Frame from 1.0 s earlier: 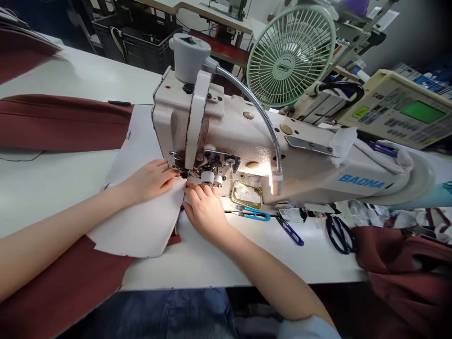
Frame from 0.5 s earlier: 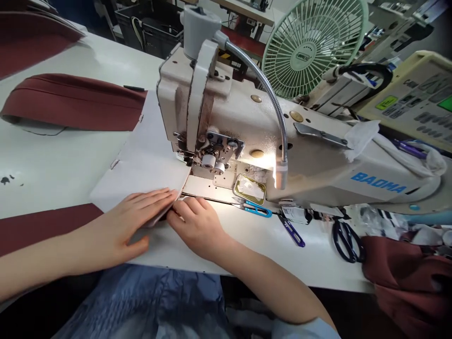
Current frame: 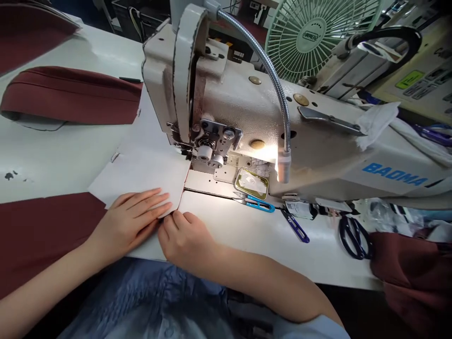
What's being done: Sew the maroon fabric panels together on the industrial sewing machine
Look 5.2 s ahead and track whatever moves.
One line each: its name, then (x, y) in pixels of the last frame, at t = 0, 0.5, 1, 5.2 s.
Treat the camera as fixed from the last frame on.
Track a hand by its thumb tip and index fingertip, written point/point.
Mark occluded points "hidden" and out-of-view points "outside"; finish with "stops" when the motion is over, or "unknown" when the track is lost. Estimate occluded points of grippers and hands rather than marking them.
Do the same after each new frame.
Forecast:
large maroon fabric assembly with white backing: (138, 160) (134, 145) (136, 134) hidden
left hand: (155, 217)/(173, 206) (163, 194)/(179, 188) (168, 178)/(177, 182) unknown
right hand: (165, 228)/(166, 232) (175, 208)/(173, 206) (184, 191)/(180, 188) unknown

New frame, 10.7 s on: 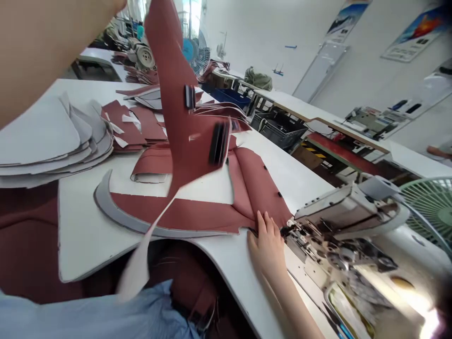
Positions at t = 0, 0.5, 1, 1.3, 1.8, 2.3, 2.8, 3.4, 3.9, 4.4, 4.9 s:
large maroon fabric assembly with white backing: (237, 193) (219, 212) (207, 225) (221, 217) (237, 198) (242, 192) (245, 194) (246, 194) (247, 196) (247, 199) (246, 203)
notched maroon panel with white backing: hidden (221, 155) (216, 174) (220, 188) (225, 191) (228, 193) (226, 199) (233, 200) (237, 198) (237, 201) (242, 203)
right hand: (254, 232)/(258, 214) (260, 234)/(252, 216) (257, 244)/(250, 228) (258, 251)/(256, 236) (256, 255)/(254, 239) (257, 256)/(255, 240) (264, 263)/(259, 247) (258, 263)/(257, 244) (260, 263)/(257, 245) (265, 260)/(262, 242) (265, 261)/(262, 246)

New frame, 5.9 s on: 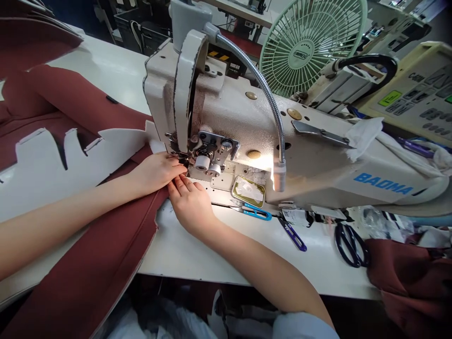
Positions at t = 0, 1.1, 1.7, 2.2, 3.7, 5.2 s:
large maroon fabric assembly with white backing: (99, 174) (119, 189) (100, 161) (90, 159) (93, 155) (107, 157)
notched maroon panel with white backing: (74, 174) (61, 192) (41, 179) (28, 173) (32, 172) (49, 183)
small white label: hidden hidden (251, 192) (173, 179) (176, 177) (177, 170)
left hand: (179, 171)/(179, 175) (150, 168)/(157, 166) (160, 176)/(169, 177) (171, 176)/(175, 180) (176, 173)/(166, 179) (170, 166)/(171, 162)
right hand: (173, 194)/(169, 181) (173, 196)/(168, 180) (258, 199)/(256, 198) (187, 183)/(185, 181) (179, 177)/(183, 180) (187, 171)/(185, 175)

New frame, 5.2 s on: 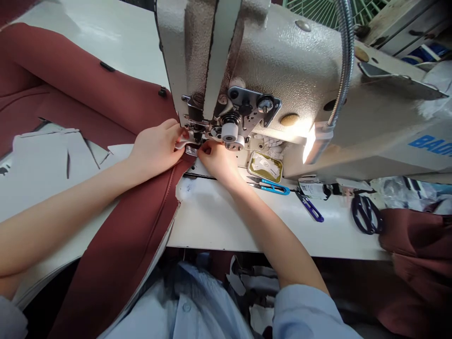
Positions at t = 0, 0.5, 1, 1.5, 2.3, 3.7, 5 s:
large maroon fabric assembly with white backing: (117, 137) (117, 139) (119, 138) (118, 134) (115, 128) (118, 124) (96, 123)
notched maroon panel with white backing: (64, 168) (66, 170) (66, 169) (64, 167) (68, 166) (84, 156) (102, 142)
left hand: (183, 144)/(184, 140) (189, 153)/(190, 156) (188, 157)/(190, 159) (188, 158)/(194, 159) (194, 152)/(193, 158) (185, 158)/(191, 164) (188, 152)/(193, 156)
right hand: (202, 149)/(199, 154) (203, 148)/(199, 152) (202, 148)/(200, 153) (203, 159)/(202, 162) (191, 177)/(188, 168) (207, 184)/(203, 184) (195, 173)/(193, 167)

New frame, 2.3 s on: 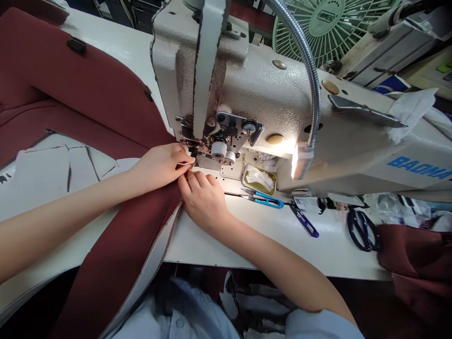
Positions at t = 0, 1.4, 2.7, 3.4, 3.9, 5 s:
large maroon fabric assembly with white backing: (113, 141) (116, 138) (95, 136) (96, 141) (95, 149) (99, 153)
notched maroon panel with white backing: (64, 177) (80, 168) (99, 154) (103, 139) (95, 138) hidden
left hand: (189, 164)/(188, 169) (179, 170)/(185, 176) (183, 164)/(187, 168) (173, 159)/(180, 164) (182, 166)/(187, 168) unknown
right hand: (184, 189)/(182, 180) (200, 195)/(196, 196) (189, 185)/(188, 178) (177, 184)/(174, 171) (167, 186)/(167, 173) (172, 193)/(169, 184)

